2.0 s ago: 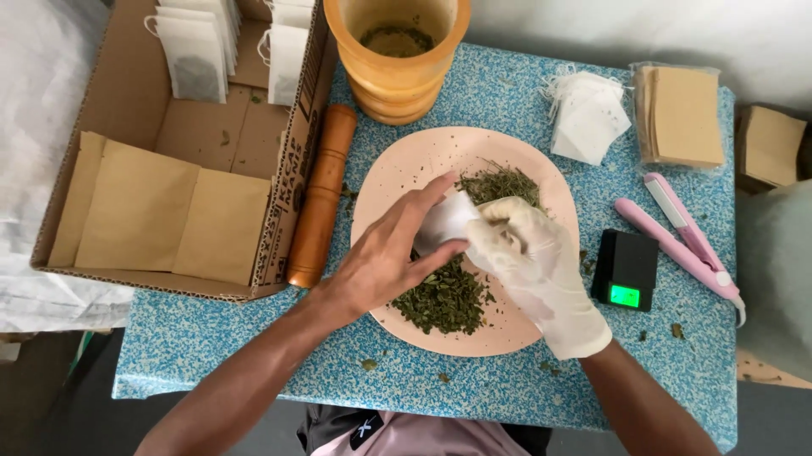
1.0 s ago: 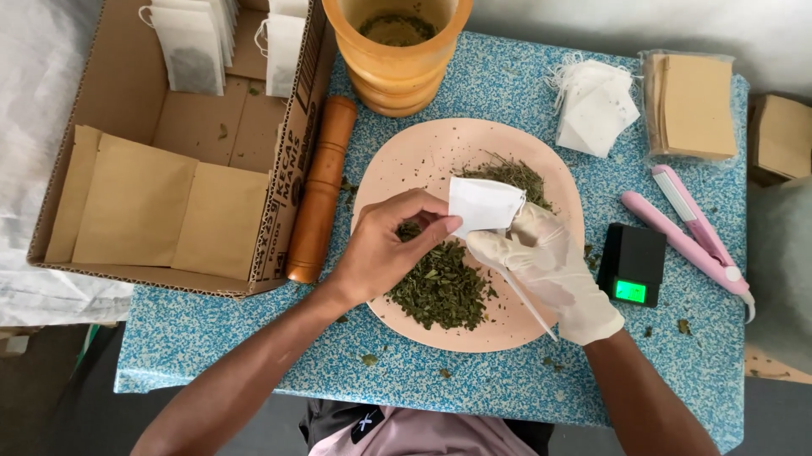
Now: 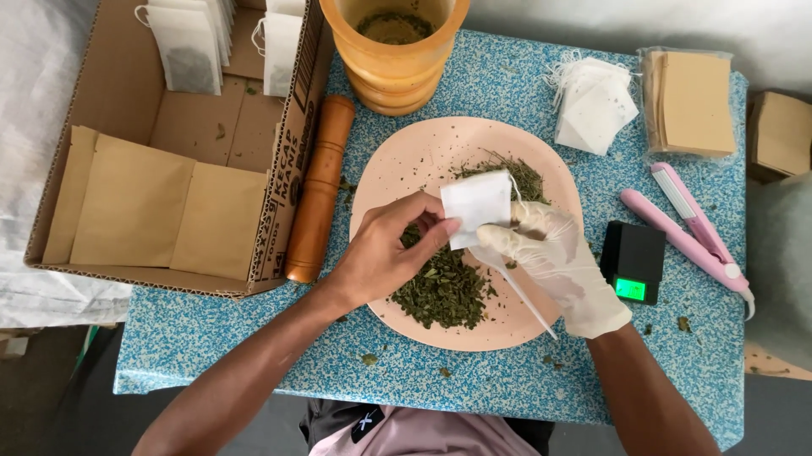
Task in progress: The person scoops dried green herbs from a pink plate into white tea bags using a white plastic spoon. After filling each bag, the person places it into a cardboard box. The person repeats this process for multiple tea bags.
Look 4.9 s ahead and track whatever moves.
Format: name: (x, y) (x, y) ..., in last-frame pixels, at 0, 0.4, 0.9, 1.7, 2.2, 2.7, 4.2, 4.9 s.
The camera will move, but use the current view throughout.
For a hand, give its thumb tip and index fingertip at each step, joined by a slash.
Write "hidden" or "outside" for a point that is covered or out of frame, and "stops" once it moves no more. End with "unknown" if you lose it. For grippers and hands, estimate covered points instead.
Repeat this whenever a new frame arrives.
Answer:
white filled tea bag: (477, 208) (476, 210) (472, 225) (461, 220) (458, 215) (468, 248) (455, 246) (473, 214)
left hand: (450, 230)/(451, 226) (452, 229)/(450, 226) (455, 228)/(460, 219) (448, 222)/(453, 214) (440, 217)/(444, 215) (452, 238)/(456, 243) (453, 243)/(467, 222) (448, 236)/(455, 219)
right hand: (481, 228)/(490, 205) (473, 232)/(485, 206) (463, 250)/(474, 221) (461, 244)/(467, 221) (468, 247)/(467, 235) (507, 216)/(496, 216) (491, 250)/(484, 231) (494, 222)/(515, 183)

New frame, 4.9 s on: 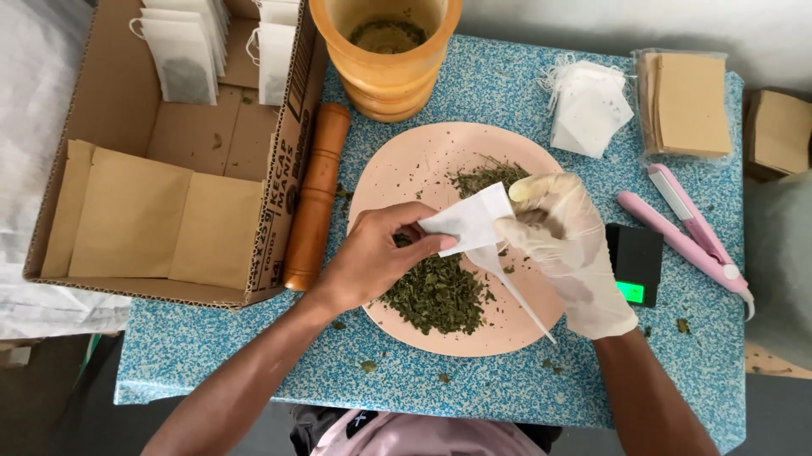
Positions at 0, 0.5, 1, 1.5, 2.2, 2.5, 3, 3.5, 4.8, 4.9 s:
white filled tea bag: (471, 220) (470, 222) (465, 207) (479, 207) (470, 217) (468, 215) (470, 216) (472, 236) (638, 238) (638, 238)
left hand: (446, 243)/(453, 226) (447, 241)/(453, 229) (447, 237)/(444, 225) (455, 244)/(453, 241) (451, 243)/(449, 243) (451, 242)/(448, 243) (450, 247)/(447, 250) (457, 262)/(452, 268) (459, 251)/(453, 254) (458, 252)/(453, 253)
right hand: (492, 228)/(513, 189) (499, 231)/(499, 192) (481, 260)/(468, 231) (481, 254)/(477, 227) (474, 237)/(476, 213) (471, 229)/(477, 208) (469, 220)/(479, 202) (482, 202)/(495, 189) (709, 219)/(729, 226) (684, 222)/(712, 229)

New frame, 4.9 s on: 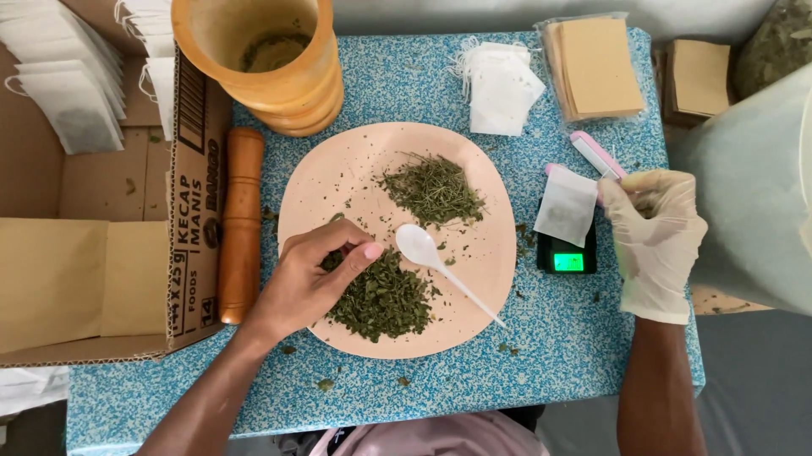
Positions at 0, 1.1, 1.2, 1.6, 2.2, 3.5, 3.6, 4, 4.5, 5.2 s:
white filled tea bag: (566, 206) (587, 201) (586, 195) (304, 169) (74, 91) hidden hidden (156, 117) (166, 99) (162, 121)
left hand: (375, 255)/(377, 257) (375, 257)/(380, 258) (375, 260)/(384, 258) (253, 243)/(251, 145) (56, 76)/(55, 86) (191, 151)/(139, 71) (183, 142)/(132, 65) (176, 147)/(133, 60) (192, 146)/(143, 59) (408, 170)/(427, 152)
right hand: (605, 183)/(631, 186) (623, 182)/(643, 158) (620, 181)/(635, 146) (351, 163)/(316, 125) (81, 68)/(56, 26) (67, 35)/(96, 47) (25, 55)/(82, 73) outside/(83, 76) (312, 281)/(266, 252) (489, 127)/(498, 110)

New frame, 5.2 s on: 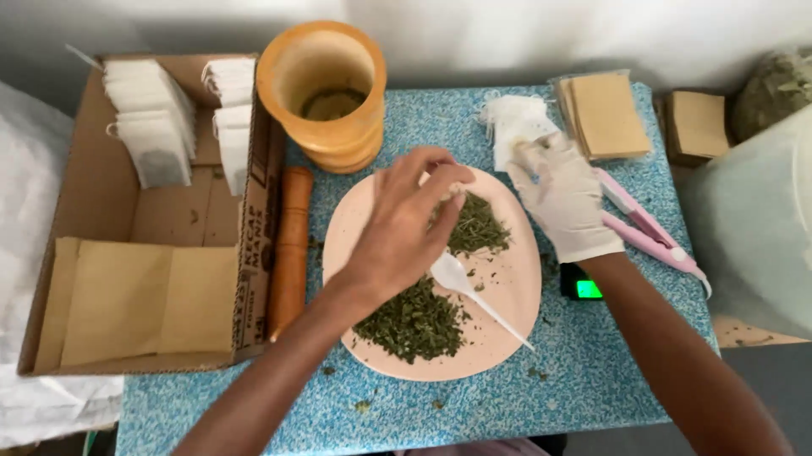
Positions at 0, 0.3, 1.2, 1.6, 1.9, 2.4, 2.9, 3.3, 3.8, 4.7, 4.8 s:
white drawstring tea bag: (533, 129) (518, 149) (443, 248) (436, 265) (438, 263) (440, 258) (444, 265) (438, 256) (455, 259) stops
left hand: (451, 200)/(469, 185) (467, 188)/(481, 182) (450, 247)/(447, 243) (445, 263)/(440, 258) (445, 263)/(440, 259) (443, 262)/(439, 257) (444, 273)/(439, 264) (437, 256)/(449, 239) (442, 260)/(467, 245) (437, 281)/(456, 241) (437, 279)/(454, 239)
right hand: (511, 165)/(519, 151) (542, 140)/(549, 140) (475, 250)/(478, 219) (467, 287)/(455, 260) (467, 276)/(460, 249) (465, 276)/(460, 255) (462, 285)/(458, 263) (455, 278)/(450, 244) (456, 284)/(452, 241) (465, 263)/(488, 240) (468, 263)/(480, 239)

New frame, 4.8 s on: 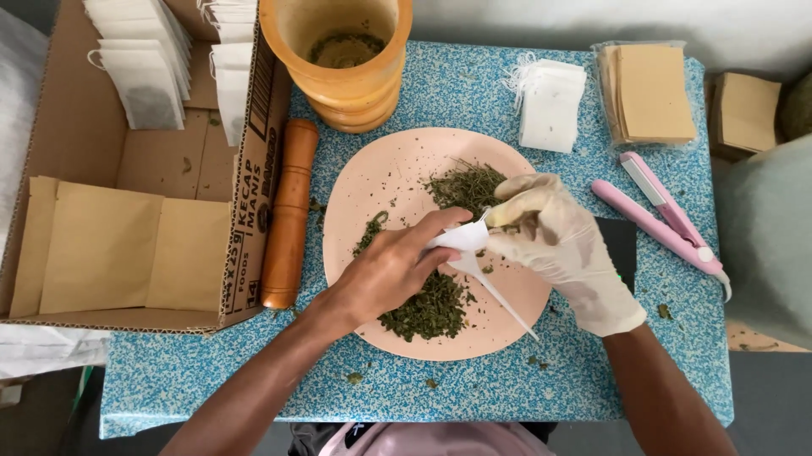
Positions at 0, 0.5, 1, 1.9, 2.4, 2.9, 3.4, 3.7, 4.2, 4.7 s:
white drawstring tea bag: (462, 238) (460, 241) (441, 228) (456, 253) (456, 234) (459, 232) (466, 242) (463, 243) (460, 250) (453, 242)
left hand: (444, 260)/(467, 219) (448, 249)/(473, 229) (449, 229)/(459, 222) (454, 241)/(476, 218) (450, 240)/(459, 189) (438, 254)/(463, 206) (463, 267)/(485, 220) (466, 263)/(481, 216) (479, 277)/(484, 219) (460, 263)/(485, 225)
right hand: (479, 245)/(495, 221) (478, 244)/(482, 226) (501, 227)/(487, 221) (474, 272)/(464, 247) (477, 253)/(477, 238) (488, 245)/(487, 238) (468, 255)/(468, 243) (497, 259)/(479, 243) (481, 260)/(469, 237) (477, 267)/(469, 247)

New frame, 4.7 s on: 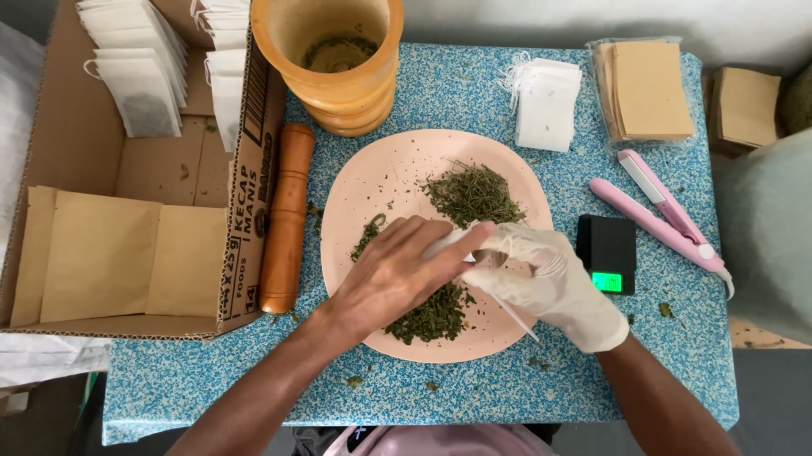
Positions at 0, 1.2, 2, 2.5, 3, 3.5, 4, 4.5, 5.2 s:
white drawstring tea bag: (450, 243) (433, 224) (395, 215) (395, 230) (397, 231) (402, 229) (408, 234) (407, 234) (425, 257)
white plastic spoon: (497, 299) (497, 299) (486, 270) (494, 244) (499, 236) (478, 244) (476, 251) (502, 243) (496, 236)
left hand: (458, 264)/(482, 226) (444, 239)/(441, 201) (411, 219)/(408, 191) (410, 237)/(405, 206) (407, 237)/(410, 213) (417, 240)/(414, 204) (424, 251)/(421, 200) (427, 253)/(419, 199) (443, 284)/(433, 219)
right hand: (475, 268)/(466, 248) (471, 261)/(477, 232) (487, 248)/(462, 241) (490, 292)/(483, 240) (509, 232)/(488, 223) (495, 239)/(480, 236) (493, 238)/(479, 244) (530, 227)/(515, 228) (542, 210)/(523, 214)

